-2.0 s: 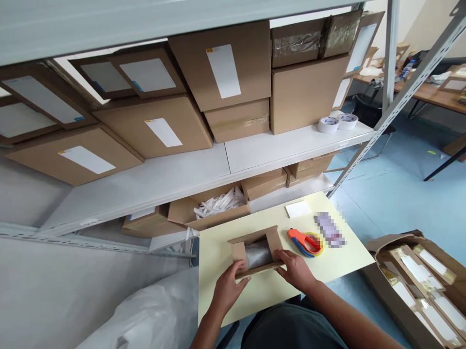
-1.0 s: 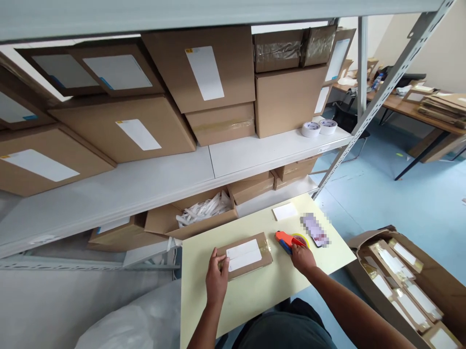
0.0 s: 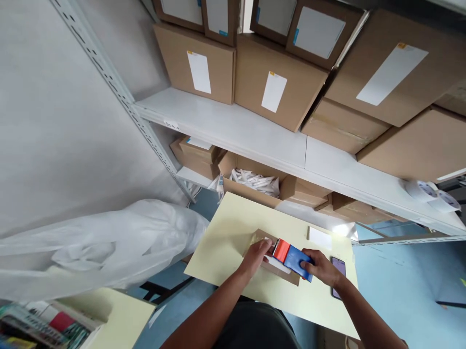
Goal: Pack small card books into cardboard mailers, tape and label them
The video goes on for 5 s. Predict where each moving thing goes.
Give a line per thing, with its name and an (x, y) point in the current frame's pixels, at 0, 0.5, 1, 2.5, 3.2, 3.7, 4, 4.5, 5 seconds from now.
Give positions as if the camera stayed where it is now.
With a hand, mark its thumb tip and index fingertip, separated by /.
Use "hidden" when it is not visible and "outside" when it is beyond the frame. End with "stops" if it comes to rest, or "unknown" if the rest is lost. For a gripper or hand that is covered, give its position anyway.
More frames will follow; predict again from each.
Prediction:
small cardboard mailer box: (274, 258) (272, 254) (273, 255) (276, 249) (276, 248) (275, 248) (277, 248) (253, 246) (305, 254)
orange and blue tape dispenser: (292, 258) (285, 255) (278, 252) (312, 271) (336, 290) (315, 274) (315, 275) (319, 282) (327, 284)
left hand: (269, 240)/(274, 248) (250, 233)/(254, 238) (249, 232)/(252, 239) (278, 275)/(289, 246) (274, 269)/(291, 256) (280, 273)/(288, 262) (283, 264)/(287, 252) (252, 213)/(249, 210) (315, 259)/(311, 256)
right hand: (300, 263)/(304, 266) (292, 259)/(296, 262) (283, 253)/(289, 257) (309, 275)/(317, 278) (305, 277)/(310, 278) (307, 280)/(304, 277) (307, 284)/(305, 278) (310, 295)/(314, 286) (317, 302)/(321, 289)

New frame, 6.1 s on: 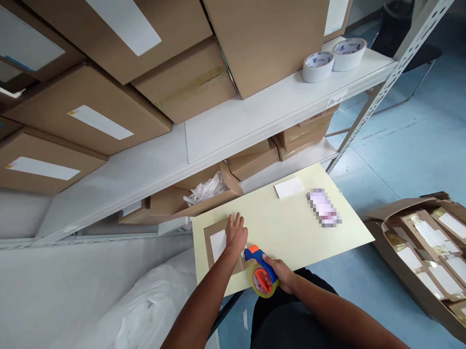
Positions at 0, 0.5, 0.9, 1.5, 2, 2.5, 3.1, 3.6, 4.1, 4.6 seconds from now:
small cardboard mailer box: (224, 247) (219, 255) (220, 257) (214, 254) (214, 259) (211, 258) (219, 263) (217, 261) (224, 262) (225, 264)
orange and blue tape dispenser: (261, 269) (258, 273) (277, 272) (279, 252) (288, 233) (284, 232) (261, 250) (262, 253) (274, 255) (270, 249)
left hand: (244, 232)/(248, 228) (230, 238)/(233, 233) (218, 231)/(221, 231) (252, 250)/(253, 242) (250, 244)/(249, 226) (252, 226)/(259, 229) (237, 236)/(238, 229) (232, 269)/(237, 246) (237, 255)/(230, 242) (244, 244)/(245, 235)
right hand: (263, 253)/(257, 265) (258, 254)/(252, 266) (269, 249)/(268, 260) (276, 235)/(274, 245) (287, 218)/(284, 230) (282, 217)/(278, 228) (256, 237)/(260, 246) (255, 237)/(257, 246) (271, 238)/(268, 249) (268, 232)/(265, 241)

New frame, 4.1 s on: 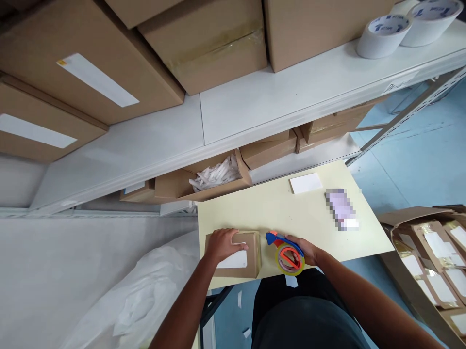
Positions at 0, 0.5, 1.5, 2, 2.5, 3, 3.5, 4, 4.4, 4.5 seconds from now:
small cardboard mailer box: (233, 254) (235, 257) (246, 247) (240, 241) (241, 235) (233, 244) (238, 240) (245, 238) stops
orange and blue tape dispenser: (286, 252) (282, 245) (284, 239) (292, 267) (288, 242) (289, 265) (286, 247) (285, 261) (290, 273) (291, 272)
left hand: (247, 247)/(239, 233) (255, 238)/(256, 228) (261, 222)/(261, 218) (242, 210)/(239, 203) (267, 223)/(267, 223) (241, 210)/(241, 206) (263, 221)/(264, 220) (257, 209)/(259, 210) (254, 206)/(257, 208) (254, 207)/(257, 208)
right hand: (284, 234)/(280, 245) (282, 228)/(276, 237) (287, 224)/(281, 233) (292, 248)/(287, 260) (292, 227)/(284, 235) (292, 246)/(284, 257) (290, 232)/(281, 241) (290, 243)/(279, 253) (292, 253)/(285, 267) (293, 254)/(286, 267)

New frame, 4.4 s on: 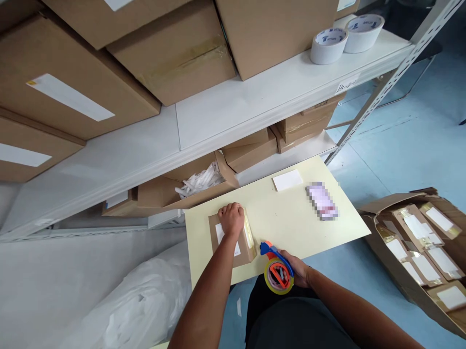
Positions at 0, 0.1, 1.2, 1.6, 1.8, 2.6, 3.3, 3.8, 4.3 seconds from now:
small cardboard mailer box: (232, 239) (233, 239) (233, 245) (232, 243) (230, 244) (226, 246) (231, 248) (228, 223) (223, 224)
orange and blue tape dispenser: (277, 268) (279, 267) (274, 271) (283, 257) (284, 242) (218, 90) (224, 98) stops
left hand: (239, 207)/(242, 208) (239, 207)/(242, 208) (252, 215)/(255, 217) (244, 213)/(248, 214) (242, 214)/(245, 214) (239, 217)/(243, 217) (217, 246)/(209, 237) (214, 253)/(220, 246) (224, 239)/(218, 224)
right hand: (278, 248)/(272, 263) (279, 248)/(273, 262) (264, 265)/(271, 258) (278, 241)/(281, 253) (285, 230)/(282, 238) (229, 104)/(227, 97) (241, 256)/(245, 244) (242, 248)/(235, 251) (265, 219)/(256, 213)

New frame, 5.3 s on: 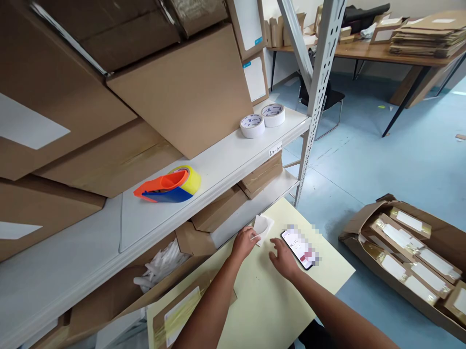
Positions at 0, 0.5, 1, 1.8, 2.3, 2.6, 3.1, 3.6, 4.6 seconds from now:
white adhesive label: (261, 229) (253, 238) (242, 247) (245, 249) (242, 245) (245, 248) (245, 253) (208, 307) outside
left hand: (257, 238)/(257, 237) (249, 237)/(252, 242) (226, 248)/(226, 250) (229, 258)/(234, 259) (222, 251)/(224, 247) (227, 257)/(230, 255) (230, 263)/(232, 259) (178, 329)/(184, 309) outside
right hand: (272, 253)/(269, 241) (261, 238)/(259, 222) (261, 246)/(248, 234) (257, 249)/(246, 235) (257, 249)/(247, 235) (257, 249)/(247, 235) (258, 249)/(247, 235) (259, 251)/(246, 237) outside

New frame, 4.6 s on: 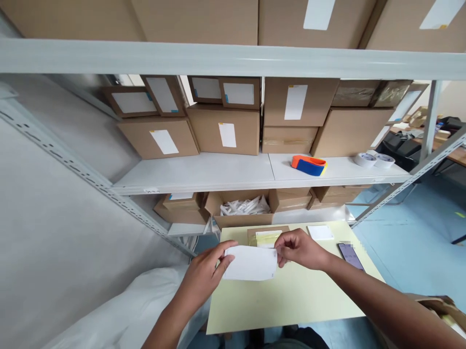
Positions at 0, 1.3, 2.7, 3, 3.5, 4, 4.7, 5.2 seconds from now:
white adhesive label: (250, 263) (243, 253) (243, 253) (200, 266) (218, 257) (191, 259) (188, 277) (194, 277)
left hand: (230, 254)/(237, 244) (239, 266)/(246, 254) (220, 255)/(224, 256) (190, 266)/(195, 269) (209, 253)/(212, 262) (168, 262)/(172, 269) (170, 276)/(176, 283) (176, 277)/(181, 284)
right hand: (274, 252)/(275, 256) (245, 255)/(246, 262) (262, 256)/(264, 259) (271, 225)/(276, 231) (228, 257)/(231, 255) (242, 228)/(244, 232) (232, 218)/(232, 219) (237, 283)/(234, 285)

